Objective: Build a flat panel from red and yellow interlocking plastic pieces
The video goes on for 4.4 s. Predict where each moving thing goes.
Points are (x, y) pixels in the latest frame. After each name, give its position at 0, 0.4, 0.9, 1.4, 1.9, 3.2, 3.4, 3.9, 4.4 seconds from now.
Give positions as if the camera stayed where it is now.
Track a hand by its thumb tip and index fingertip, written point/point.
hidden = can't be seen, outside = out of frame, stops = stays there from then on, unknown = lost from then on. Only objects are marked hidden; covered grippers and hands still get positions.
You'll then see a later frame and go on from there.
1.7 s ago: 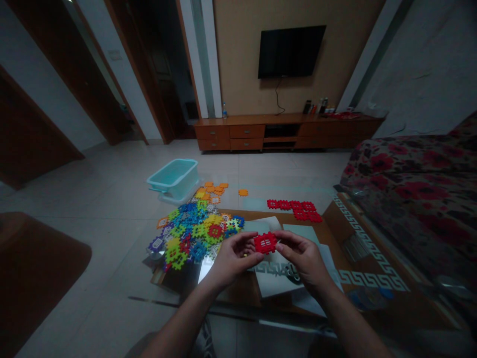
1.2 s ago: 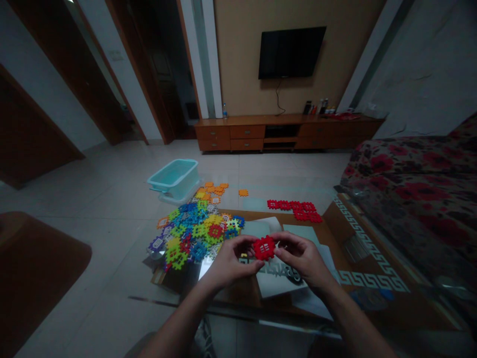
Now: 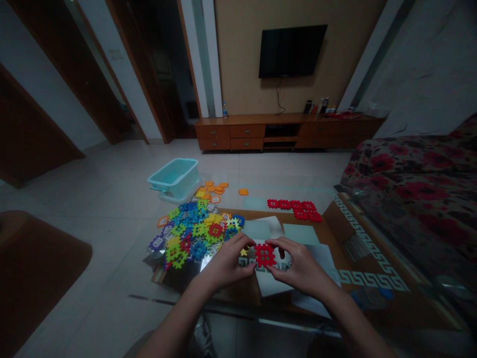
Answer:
red interlocking plastic piece: (265, 255) (264, 257) (264, 257) (265, 255) (266, 249) (265, 249) (264, 247) (271, 228) (282, 216)
left hand: (254, 266)/(259, 249) (253, 264)/(258, 252) (254, 265)/(257, 253) (254, 264)/(257, 250) (257, 261)/(258, 253) (257, 259)/(258, 255) (255, 257)/(257, 253) (266, 237)/(264, 235) (279, 221)/(278, 222)
right hand: (273, 265)/(264, 245) (272, 266)/(263, 245) (272, 267)/(264, 248) (274, 265)/(266, 245) (272, 260)/(269, 240) (273, 264)/(268, 236) (278, 264)/(273, 235) (292, 290)/(291, 287) (294, 282)/(291, 282)

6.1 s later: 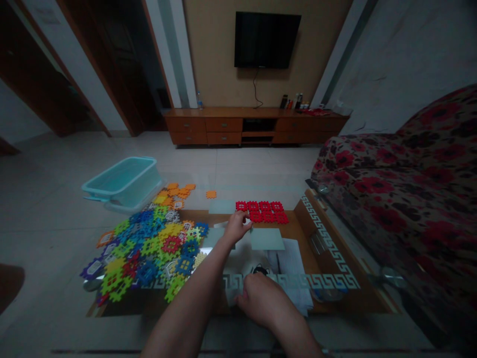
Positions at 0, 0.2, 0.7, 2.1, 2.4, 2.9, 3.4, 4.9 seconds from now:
left hand: (252, 222)/(250, 221) (251, 223)/(250, 221) (251, 223)/(250, 221) (251, 223)/(249, 221) (251, 223)/(250, 221) (251, 222)/(249, 221) (251, 222)/(249, 220) (152, 251)/(152, 239)
right hand: (241, 297)/(245, 294) (241, 298)/(244, 295) (241, 299)/(244, 296) (241, 299)/(244, 296) (240, 300)/(244, 296) (240, 300)/(243, 296) (240, 300)/(243, 295) (243, 308)/(248, 307)

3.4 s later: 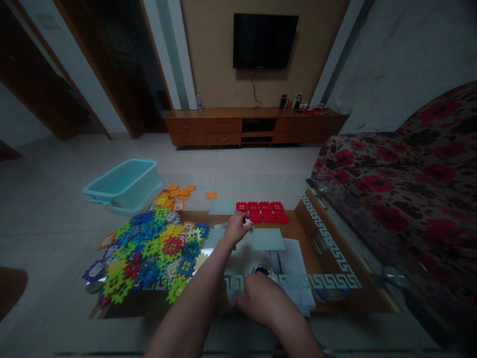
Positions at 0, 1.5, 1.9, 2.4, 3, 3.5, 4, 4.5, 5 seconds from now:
red interlocking plastic piece: (256, 218) (249, 225) stops
red interlocking plastic piece: (173, 246) (173, 246) (174, 247) (178, 244) (187, 239) (209, 257) (219, 265) stops
left hand: (252, 223)/(249, 221) (153, 253)/(153, 241) (170, 260)/(177, 242) (173, 256)/(179, 252) (175, 241)/(179, 241) (200, 272)/(194, 263) (207, 286)/(206, 270) (183, 254)/(177, 243) (191, 248)/(184, 236)
right hand: (241, 301)/(244, 296) (244, 309)/(249, 308) (239, 315)/(244, 313) (239, 311)/(244, 311) (236, 298)/(240, 297) (221, 273)/(222, 264) (219, 272)/(222, 276) stops

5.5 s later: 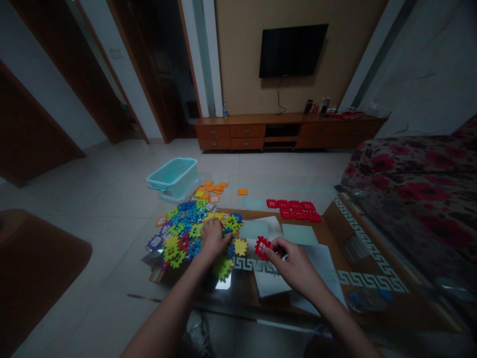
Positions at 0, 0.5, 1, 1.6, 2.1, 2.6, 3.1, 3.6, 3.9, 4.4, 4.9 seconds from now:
red interlocking plastic piece: (263, 248) (264, 249) (265, 250) (265, 251) (263, 246) (268, 238) (267, 238) (267, 237) (260, 239) (264, 245) (265, 251)
red interlocking plastic piece: hidden hidden hidden (201, 222) (208, 220) (243, 229) (252, 235) (255, 230) (256, 237) (263, 246) (264, 252)
left hand: (230, 233)/(222, 227) (225, 231)/(223, 225) (206, 225)/(207, 220) (204, 226)/(201, 223) (214, 219)/(213, 219) (243, 229)/(244, 229) (250, 234)/(250, 230) (255, 241)/(254, 229) (263, 255)/(257, 224) (262, 263)/(262, 235) (263, 269)/(262, 241)
right hand: (265, 247)/(268, 256) (265, 248)/(269, 257) (265, 249)/(269, 258) (265, 250)/(269, 259) (268, 247)/(269, 254) (273, 237)/(272, 241) (271, 238)/(271, 241) (271, 236)/(273, 244) (266, 242)/(265, 246) (270, 245)/(270, 246) (270, 245)/(268, 248)

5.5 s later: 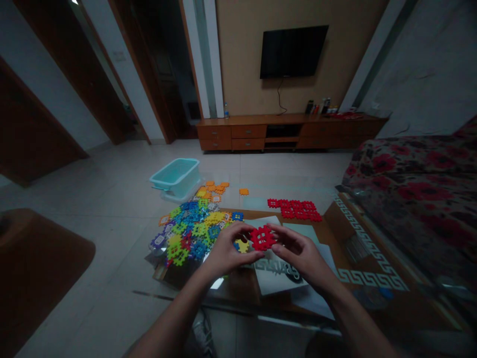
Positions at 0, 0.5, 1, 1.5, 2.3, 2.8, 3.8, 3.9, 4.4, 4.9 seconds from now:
left hand: (263, 255)/(257, 233) (266, 265)/(262, 239) (266, 265)/(261, 243) (264, 265)/(262, 245) (265, 250)/(264, 251) (268, 256)/(266, 258) (268, 258)/(265, 258) (268, 258)/(265, 259) (268, 257)/(263, 257) (267, 254)/(262, 254)
right hand: (273, 244)/(268, 227) (270, 250)/(267, 231) (270, 250)/(267, 231) (272, 245)/(269, 235) (269, 250)/(268, 224) (270, 252)/(266, 231) (270, 254)/(266, 233) (271, 254)/(267, 233) (273, 250)/(271, 231) (272, 250)/(270, 233)

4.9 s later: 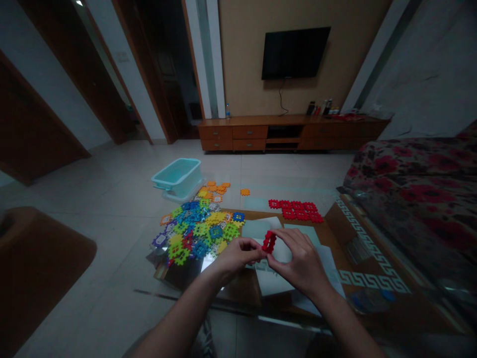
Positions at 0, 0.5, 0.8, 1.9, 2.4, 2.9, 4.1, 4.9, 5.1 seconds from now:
left hand: (268, 255)/(263, 254) (266, 258)/(262, 256) (267, 257)/(262, 255) (266, 255)/(264, 255) (257, 257)/(259, 258) (258, 256)/(259, 257) (261, 255)/(261, 254) (263, 256)/(266, 256) (264, 257)/(265, 258)

